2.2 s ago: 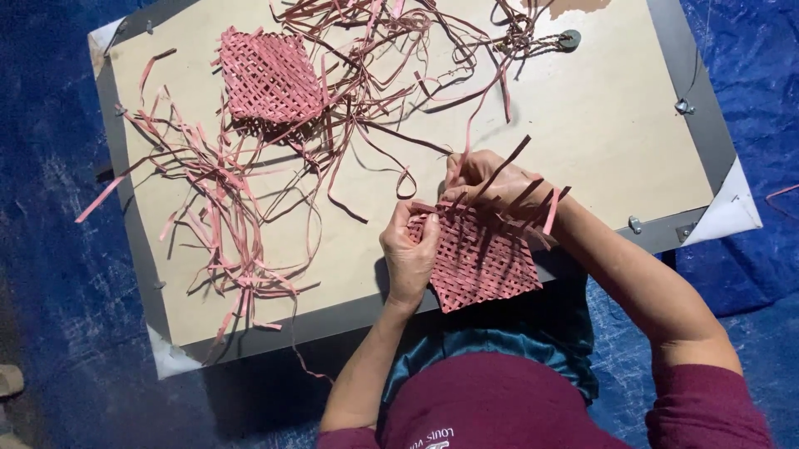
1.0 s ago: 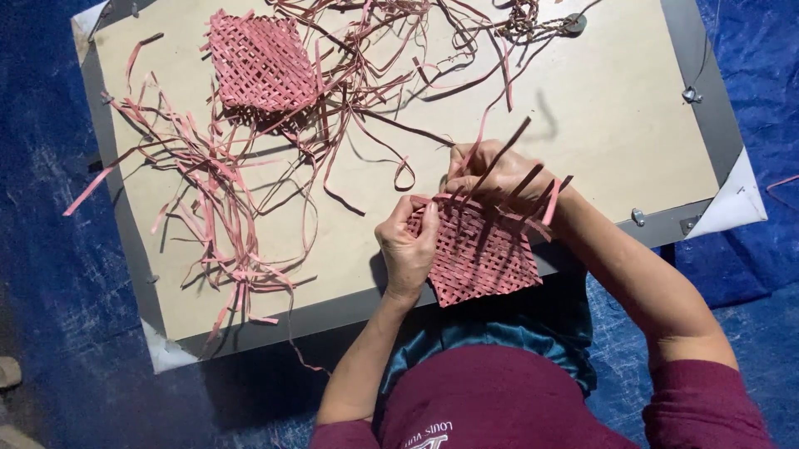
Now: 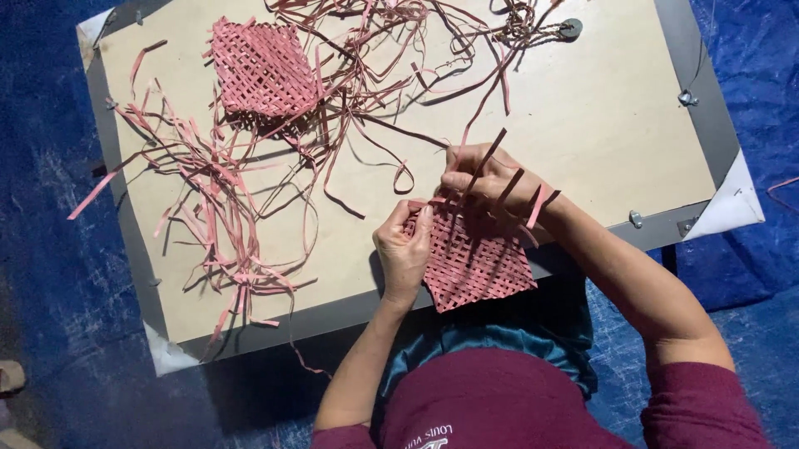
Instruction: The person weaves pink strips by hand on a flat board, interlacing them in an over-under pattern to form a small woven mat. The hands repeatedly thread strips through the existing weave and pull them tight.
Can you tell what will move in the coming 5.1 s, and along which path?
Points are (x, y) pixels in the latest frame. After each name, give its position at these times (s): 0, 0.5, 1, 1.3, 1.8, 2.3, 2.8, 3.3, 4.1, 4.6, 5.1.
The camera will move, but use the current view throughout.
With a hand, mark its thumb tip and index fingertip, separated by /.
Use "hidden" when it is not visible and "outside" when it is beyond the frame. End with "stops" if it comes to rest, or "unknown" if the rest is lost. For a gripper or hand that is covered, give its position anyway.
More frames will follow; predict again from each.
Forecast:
partly woven pink mat with loose strip ends: (471, 254) (473, 255) (464, 255) (459, 260) (452, 266) (453, 270) (453, 270) (455, 271) stops
left hand: (427, 207)/(436, 207) (427, 206)/(432, 208) (428, 212)/(436, 188) (431, 217)/(434, 200) (420, 223)/(426, 218) (425, 225)/(431, 214) (422, 226)/(426, 216) (426, 230)/(442, 216) (418, 233)/(441, 225) (420, 234)/(437, 230) (437, 234)/(445, 228)
right hand: (434, 187)/(441, 192) (439, 173)/(428, 174) (502, 202)/(512, 178) (479, 249)/(485, 219) (469, 253)/(468, 220) (468, 253)/(477, 226) (485, 248)/(491, 223) (497, 242)/(498, 229) (501, 234)/(495, 233) (496, 245)/(490, 245) (497, 255)/(497, 253)

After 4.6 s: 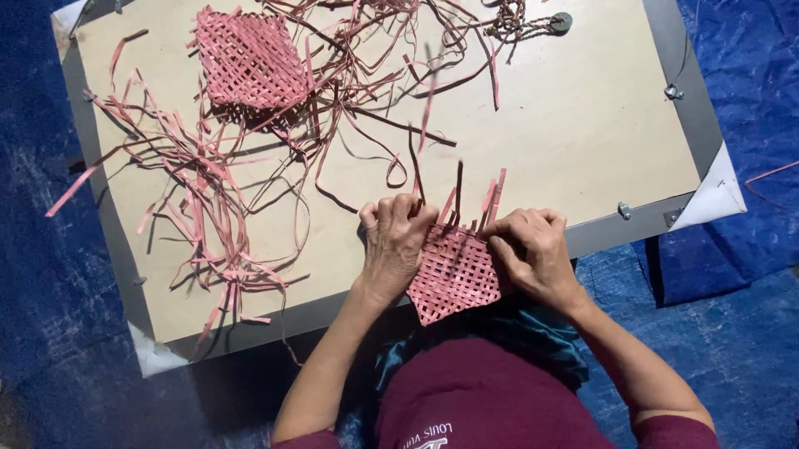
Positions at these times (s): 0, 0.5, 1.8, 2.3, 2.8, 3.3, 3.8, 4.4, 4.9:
left hand: (413, 227)/(429, 223) (429, 227)/(437, 221) (419, 225)/(416, 204) (422, 221)/(419, 210) (422, 222)/(418, 209) (413, 223)/(413, 226) (424, 241)/(420, 224) (415, 231)/(411, 221) (413, 222)/(410, 224)
right hand: (489, 237)/(483, 238) (490, 247)/(489, 245) (450, 247)/(432, 232) (445, 246)/(429, 223) (447, 243)/(432, 222) (454, 233)/(428, 219) (439, 242)/(436, 221) (442, 241)/(423, 215) (444, 237)/(423, 220)

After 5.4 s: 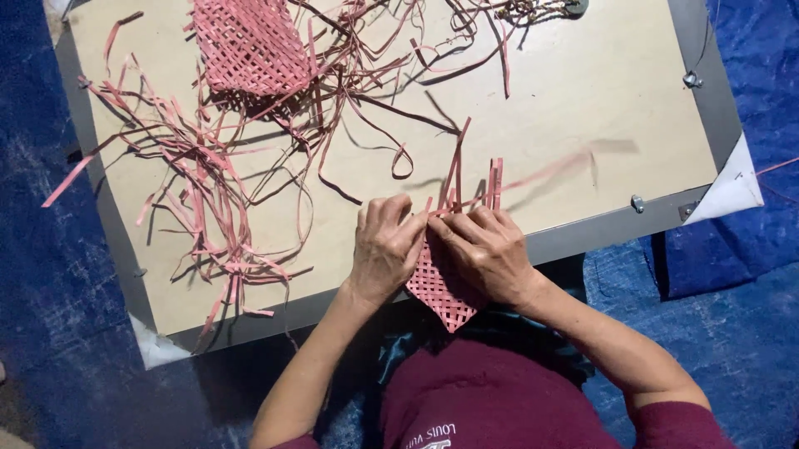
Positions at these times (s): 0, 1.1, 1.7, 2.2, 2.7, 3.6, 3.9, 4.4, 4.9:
left hand: (425, 226)/(423, 219) (428, 227)/(416, 231) (419, 224)/(411, 232) (420, 228)/(410, 235) (406, 236)/(417, 223) (450, 237)/(446, 226) (437, 224)/(438, 226) stops
right hand: (445, 231)/(431, 223) (447, 226)/(449, 223) (440, 243)/(443, 236) (450, 241)/(446, 238) (452, 236)/(438, 231) (478, 229)/(473, 221) (495, 271)/(486, 269) (477, 208)/(468, 197) (463, 202)/(451, 182)

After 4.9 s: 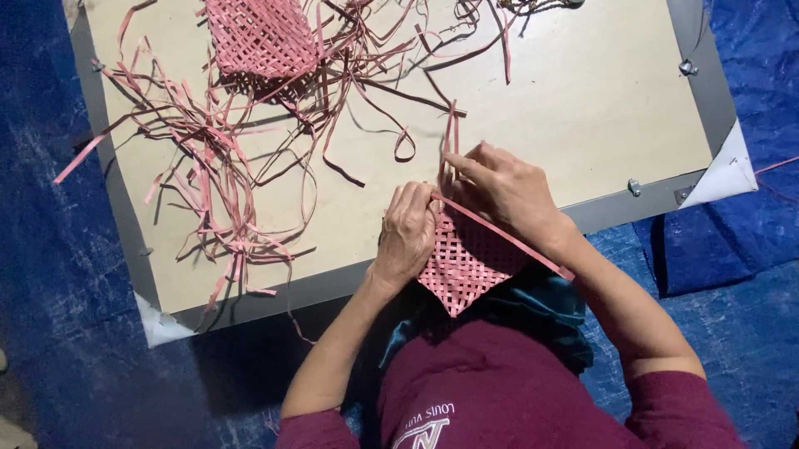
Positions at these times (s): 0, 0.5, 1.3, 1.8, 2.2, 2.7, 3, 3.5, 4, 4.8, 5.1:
left hand: (434, 201)/(439, 199) (431, 202)/(437, 201) (438, 203)/(437, 206) (440, 206)/(440, 207) (440, 208)/(440, 209) (433, 209)/(440, 208) (434, 206)/(439, 205) (436, 208)/(438, 205) (438, 204)/(442, 194) (456, 181)/(450, 190) (452, 181)/(447, 188)
right hand: (462, 181)/(452, 160) (453, 188)/(454, 184) (455, 235)/(446, 231) (468, 211)/(464, 203) (467, 197)/(467, 202) (480, 215)/(474, 202) (490, 195)/(490, 199) (466, 201)/(460, 188) (467, 191)/(469, 185) (474, 209)/(468, 206) (475, 216)/(471, 213)

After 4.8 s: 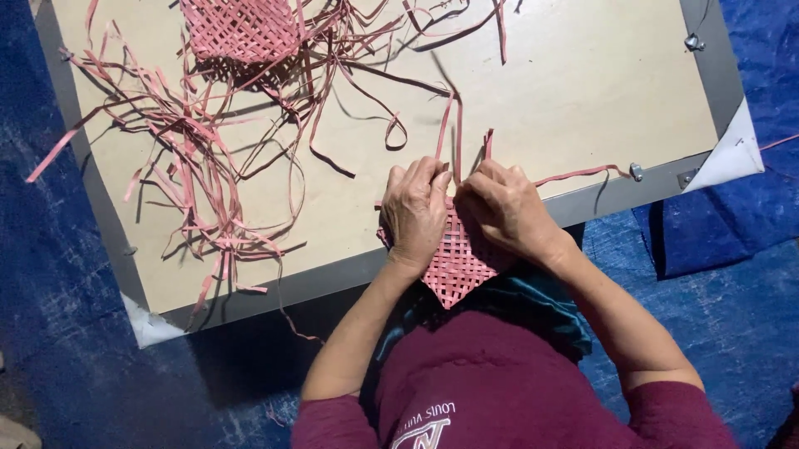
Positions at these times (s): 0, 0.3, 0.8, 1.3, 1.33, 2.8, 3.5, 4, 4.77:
partly woven pink mat with loose strip ends: (449, 242) (450, 242) (449, 242) (447, 237) (446, 234) (450, 203) (444, 203) stops
left hand: (451, 170)/(444, 181) (447, 170)/(441, 179) (418, 181)/(427, 162) (429, 209)/(423, 188) (428, 205)/(421, 184) (443, 163)/(440, 160) (432, 154)/(436, 154) (431, 167)/(437, 161) (432, 162)/(437, 159)
right hand: (469, 199)/(464, 197) (471, 207)/(466, 204) (457, 212)/(457, 206) (456, 205)/(458, 199) (454, 199)/(456, 194) (518, 170)/(510, 150) (469, 170)/(444, 134) (460, 173)/(456, 154) (478, 153)/(474, 131)

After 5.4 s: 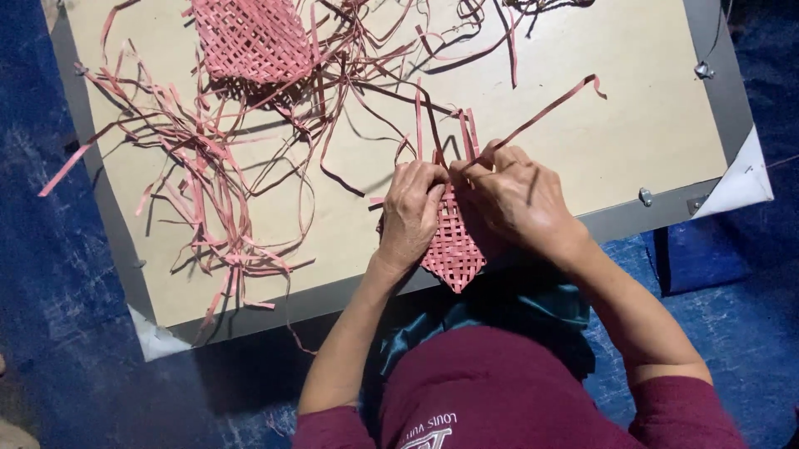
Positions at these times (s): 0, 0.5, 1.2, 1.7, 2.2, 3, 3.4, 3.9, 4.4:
left hand: (440, 183)/(447, 182) (441, 186)/(447, 187) (444, 188)/(450, 186) (452, 185)/(454, 178) (448, 200)/(452, 191) (463, 211)/(458, 191) (466, 208)/(453, 191) (468, 207)/(452, 194) (380, 192)/(388, 181)
right hand: (487, 193)/(457, 170) (475, 201)/(479, 186) (475, 196)/(478, 188) (466, 196)/(463, 190) (466, 195)/(465, 189) (482, 197)/(481, 187) (482, 200)/(483, 186) (473, 194)/(474, 192) (469, 188)/(483, 192)

